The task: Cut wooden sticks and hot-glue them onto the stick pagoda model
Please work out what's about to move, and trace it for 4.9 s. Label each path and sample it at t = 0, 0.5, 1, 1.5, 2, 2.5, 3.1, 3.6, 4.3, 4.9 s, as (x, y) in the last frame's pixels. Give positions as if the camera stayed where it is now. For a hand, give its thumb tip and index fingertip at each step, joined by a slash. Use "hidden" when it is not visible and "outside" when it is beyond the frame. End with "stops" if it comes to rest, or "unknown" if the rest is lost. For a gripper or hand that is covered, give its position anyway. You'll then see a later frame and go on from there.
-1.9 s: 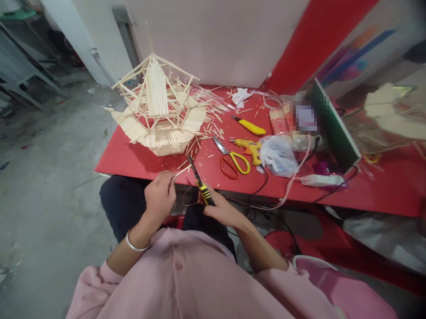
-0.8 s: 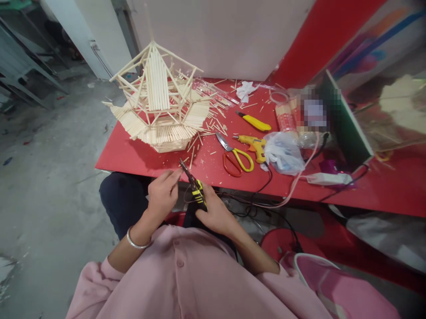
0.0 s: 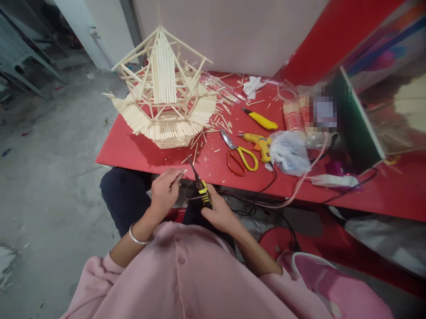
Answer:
thin wooden stick: (178, 177) (186, 173) (194, 169) (194, 168) (192, 165) (189, 164) (183, 165) stops
black and yellow wire cutters: (201, 187) (213, 162) (211, 152) stops
yellow utility knife: (262, 120) (262, 120) (262, 120) (262, 120) (262, 110) (212, 164) (205, 170) (202, 170) stops
left hand: (179, 176)/(186, 172) (191, 170)/(187, 173) (197, 164)/(195, 168) (200, 165)/(197, 167) (197, 160)/(197, 161) (195, 158)/(195, 158) (189, 165)/(191, 155) (186, 166)/(188, 158) (186, 168)/(189, 162) (185, 168)/(189, 166)
right hand: (205, 210)/(196, 187) (211, 175)/(223, 160) (240, 156)/(244, 152) (242, 143)/(243, 138) (256, 112)/(261, 110) (214, 176)/(213, 158) (207, 179)/(206, 161) (205, 180)/(204, 161) (204, 181)/(203, 164) (204, 182)/(201, 164)

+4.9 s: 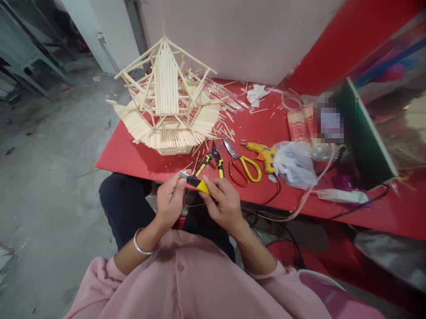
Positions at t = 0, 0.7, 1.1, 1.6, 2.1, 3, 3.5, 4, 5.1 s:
thin wooden stick: (182, 175) (181, 175) (189, 176) (186, 171) (177, 177) (177, 160) (162, 153) (149, 117) (152, 108)
yellow utility knife: (201, 185) (201, 185) (266, 124) (262, 121) (267, 129) stops
yellow hot glue gun: (262, 152) (262, 152) (262, 152) (262, 152) (262, 152) (261, 151) (261, 150) (307, 126) (209, 58)
left hand: (186, 179)/(190, 176) (183, 179)/(186, 188) (184, 172)/(187, 188) (184, 171)/(189, 179) (175, 177)/(178, 188) (179, 166)/(178, 167) (167, 154)/(165, 155) (153, 122)/(144, 132) (155, 120)/(150, 123)
right hand: (204, 193)/(202, 175) (203, 193)/(204, 177) (263, 127)/(267, 127) (254, 123)/(253, 121) (217, 157)/(214, 176) (253, 155)/(255, 151) (260, 158)/(264, 162) (289, 147)/(290, 142) (195, 92)/(216, 76)

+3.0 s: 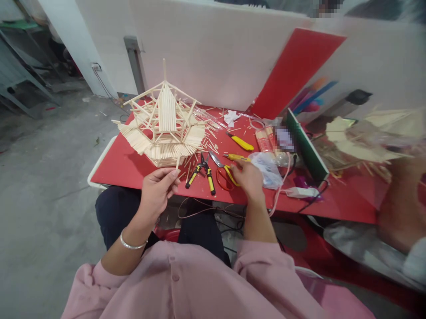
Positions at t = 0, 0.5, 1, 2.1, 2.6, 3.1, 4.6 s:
thin wooden stick: (177, 166) (167, 159) (156, 132) (157, 126) stops
yellow hot glue gun: (240, 159) (240, 159) (266, 139) (198, 95) (192, 92) (188, 93) (185, 95)
left hand: (180, 170)/(178, 171) (171, 159)/(168, 161) (159, 136)/(152, 143) (158, 135)/(156, 137) stops
right hand: (234, 163)/(236, 160) (240, 166)/(244, 169) (258, 154)/(258, 151) (190, 116)/(203, 106) (186, 113)/(203, 99) (184, 112)/(200, 99) (184, 114)/(197, 100)

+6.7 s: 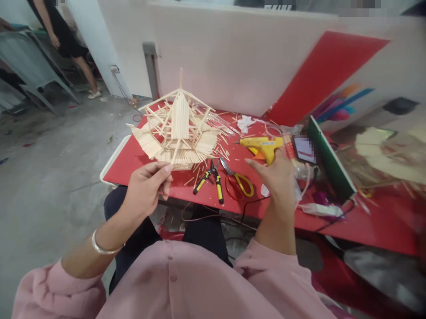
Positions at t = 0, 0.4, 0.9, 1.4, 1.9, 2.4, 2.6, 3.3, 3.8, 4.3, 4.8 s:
thin wooden stick: (173, 159) (192, 173) (205, 188) (207, 193) (196, 193) (200, 192) (195, 193) (190, 191) (192, 192) (194, 189) (188, 194)
yellow hot glue gun: (264, 146) (252, 165) (252, 169) stops
red and yellow handled scissors: (236, 179) (236, 179) (236, 179) (236, 179) (236, 179) (236, 179) (236, 179) (236, 179) (233, 174) (213, 205) (205, 205)
left hand: (175, 165)/(173, 167) (191, 181)/(190, 181) (201, 197)/(202, 198) (212, 199)/(205, 190) (202, 196)/(198, 199) (206, 195)/(199, 196) (201, 194)/(196, 194) (195, 192)/(195, 190) (197, 194)/(197, 188) (200, 194)/(198, 185) (194, 197)/(196, 196)
right hand: (247, 158)/(264, 155) (252, 173)/(257, 172) (210, 188)/(205, 187) (212, 193)/(205, 200) (224, 181)/(225, 175) (252, 156)/(257, 152) (251, 152)/(257, 147) (208, 190)/(215, 177) (239, 186)/(243, 174) (206, 212)/(212, 194) (203, 215)/(203, 194)

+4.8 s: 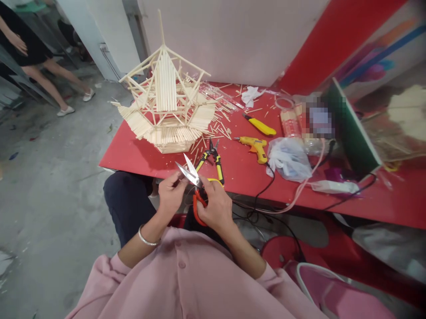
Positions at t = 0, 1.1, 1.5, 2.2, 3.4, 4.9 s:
thin wooden stick: (182, 175) (186, 179) (178, 186) (179, 186) (183, 186) (178, 155)
red and yellow handled scissors: (199, 186) (199, 187) (190, 192) (192, 195) (202, 190) (215, 158)
left hand: (189, 178)/(191, 177) (190, 183)/(195, 187) (183, 189)/(185, 190) (182, 189)/(183, 186) (186, 189)/(185, 195) (179, 165)/(181, 166)
right hand: (200, 197)/(199, 175) (196, 196)/(195, 178) (189, 199)/(188, 183) (193, 200)/(192, 185) (204, 195)/(201, 179) (253, 152)/(262, 149)

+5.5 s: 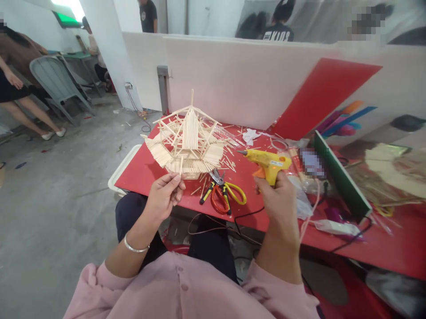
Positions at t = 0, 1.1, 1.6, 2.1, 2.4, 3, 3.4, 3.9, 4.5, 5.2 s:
thin wooden stick: (181, 168) (182, 144) (182, 143) (182, 143) (182, 143) (182, 143) (182, 145) (190, 160) (198, 169) (180, 146)
yellow hot glue gun: (269, 162) (241, 148) (235, 145) (227, 139) (228, 139) (227, 141) (226, 139) (224, 134) (223, 142) (241, 119)
left hand: (182, 176)/(184, 178) (180, 146)/(181, 150) (180, 145)/(182, 149) (182, 145)/(182, 149) (182, 146)/(181, 149) (181, 146)/(181, 149) (182, 146)/(182, 149) (189, 166)/(187, 169) (193, 178)/(195, 179) (179, 148)/(179, 151)
right hand: (256, 177)/(261, 178) (233, 166)/(239, 168) (231, 162)/(235, 162) (219, 154)/(226, 155) (219, 154)/(226, 154) (219, 156)/(228, 158) (218, 153)/(227, 156) (209, 154)/(212, 149) (209, 162)/(215, 160) (234, 140)/(236, 138)

